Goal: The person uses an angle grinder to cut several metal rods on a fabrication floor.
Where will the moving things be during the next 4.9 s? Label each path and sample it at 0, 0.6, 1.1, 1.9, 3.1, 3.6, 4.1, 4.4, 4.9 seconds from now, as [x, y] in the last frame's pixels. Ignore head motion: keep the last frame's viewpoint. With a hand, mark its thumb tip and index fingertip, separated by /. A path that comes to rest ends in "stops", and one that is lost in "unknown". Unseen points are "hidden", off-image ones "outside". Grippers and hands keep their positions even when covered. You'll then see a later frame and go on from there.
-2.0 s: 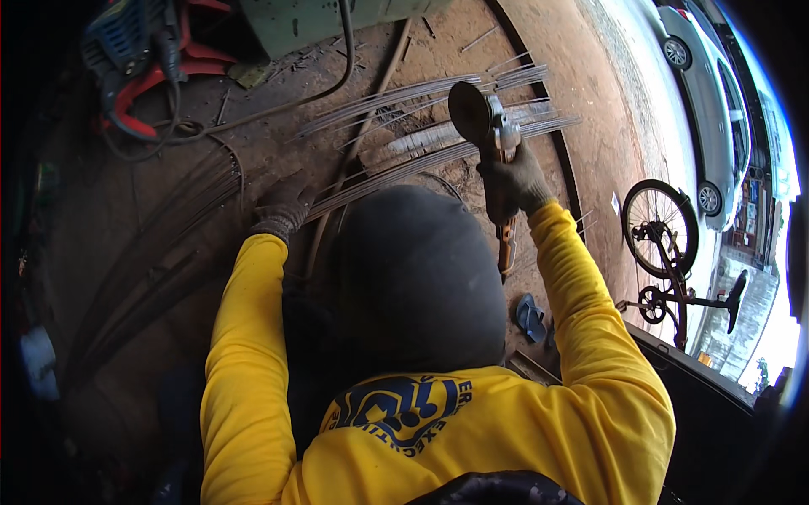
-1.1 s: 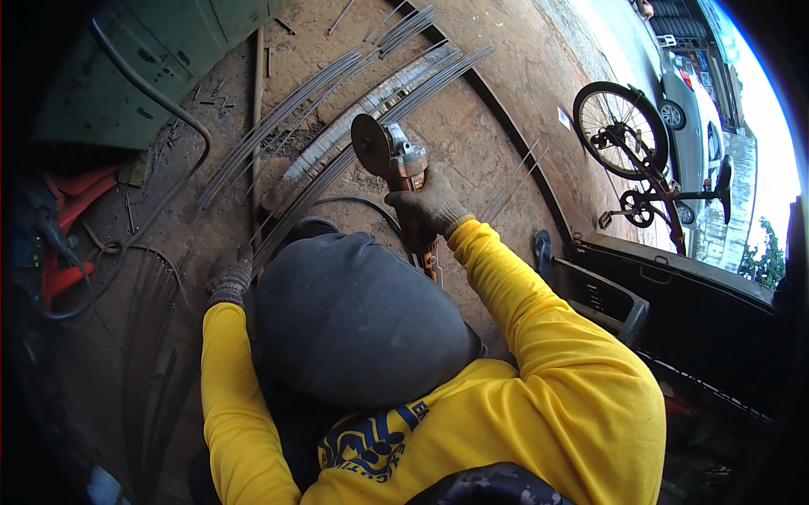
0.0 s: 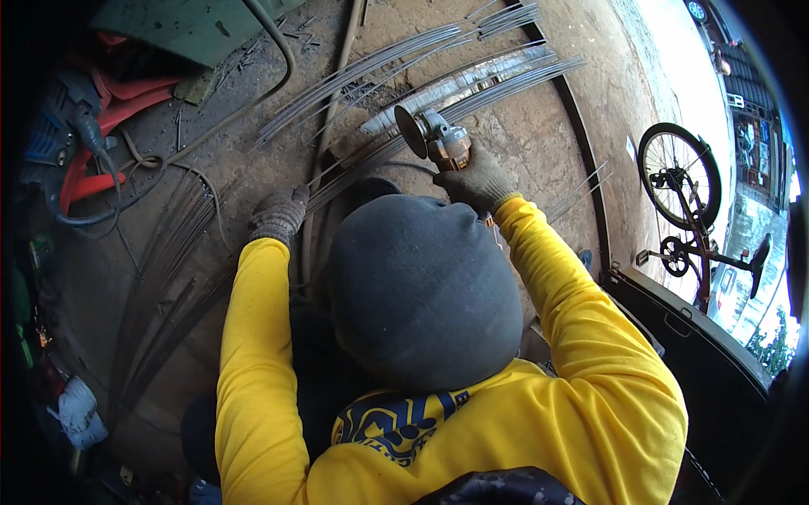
left hand: [303, 184]/[287, 193] [304, 184]/[289, 194] [304, 183]/[289, 194] [305, 184]/[288, 194] [318, 174]/[299, 186] stops
right hand: [438, 180]/[462, 147] [435, 180]/[462, 143] [435, 179]/[459, 144] [433, 176]/[460, 140] [447, 169]/[469, 138] stops

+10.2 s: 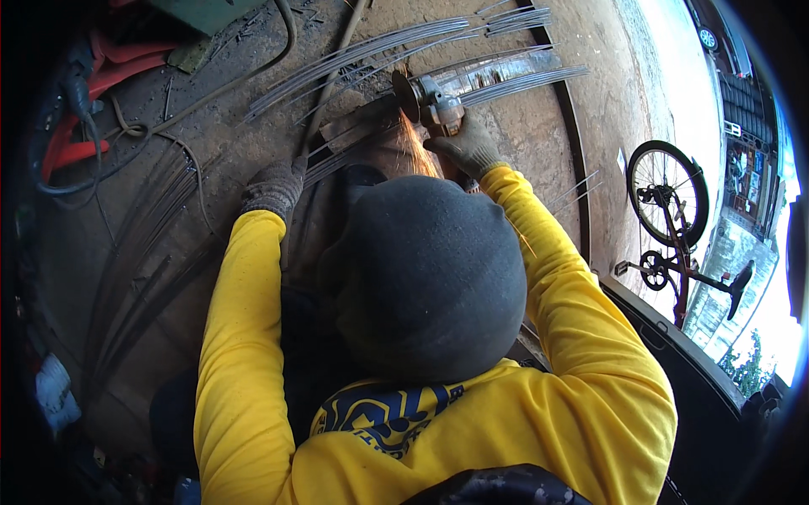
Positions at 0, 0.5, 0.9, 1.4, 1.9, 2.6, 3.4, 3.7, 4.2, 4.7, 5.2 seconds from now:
angle grinder: [441, 112] [448, 126] [444, 119] [471, 120] [474, 140] [477, 142] [477, 141] [472, 148] [467, 152] stops
bundle of long thin metal rods: [330, 164] [329, 166] [330, 166] [330, 164] [336, 160] [335, 162] [329, 165] [311, 175] [326, 165] [300, 178] [309, 174]
left hand: [306, 152]/[285, 167] [302, 154]/[285, 170] [303, 154]/[284, 171] [304, 163]/[287, 170] [318, 160]/[300, 171] [312, 149]/[293, 154] [305, 159]/[297, 152] [252, 199]/[244, 194] [302, 161]/[293, 152] [244, 197]/[234, 200] [272, 182]/[262, 183]
right hand: [429, 145]/[456, 112] [436, 158]/[463, 125] [433, 152]/[461, 121] [447, 146]/[471, 130] [452, 167]/[475, 149] [453, 169]/[475, 151] [454, 171]/[474, 158] [452, 176]/[476, 164] stops

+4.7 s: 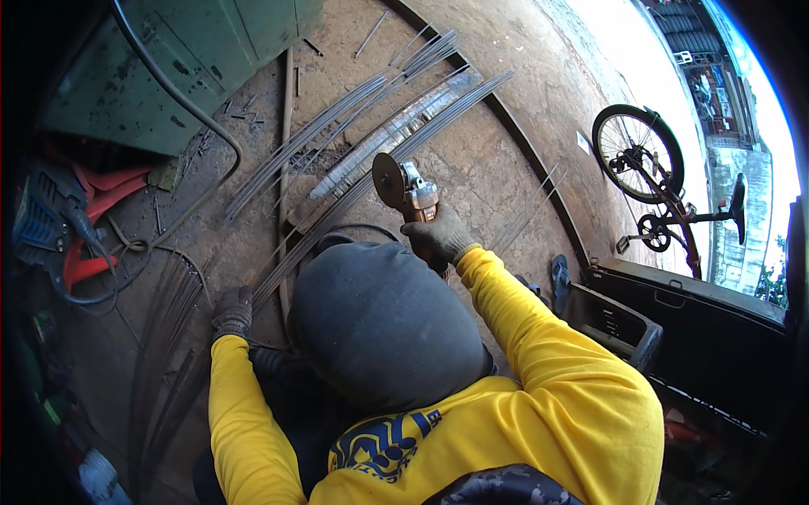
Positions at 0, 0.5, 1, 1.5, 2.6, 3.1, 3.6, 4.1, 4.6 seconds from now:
left hand: [246, 286]/[239, 290] [266, 268]/[259, 270] stops

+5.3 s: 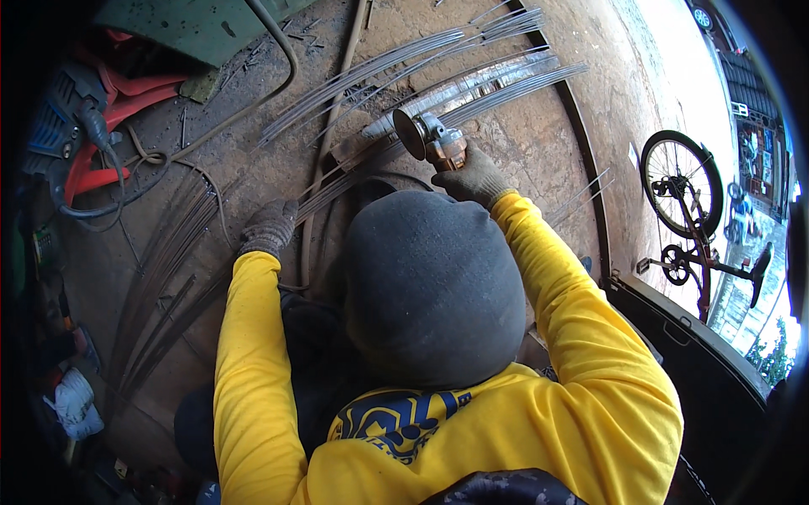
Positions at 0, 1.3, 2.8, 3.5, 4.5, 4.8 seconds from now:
angle grinder: [442, 146] [461, 140] [450, 141] [452, 142] [453, 146] [449, 140]
right hand: [437, 179]/[461, 151] [451, 171]/[469, 151] [443, 172]/[470, 140] [445, 175]/[472, 141] [445, 178]/[472, 145] [442, 172]/[469, 139]

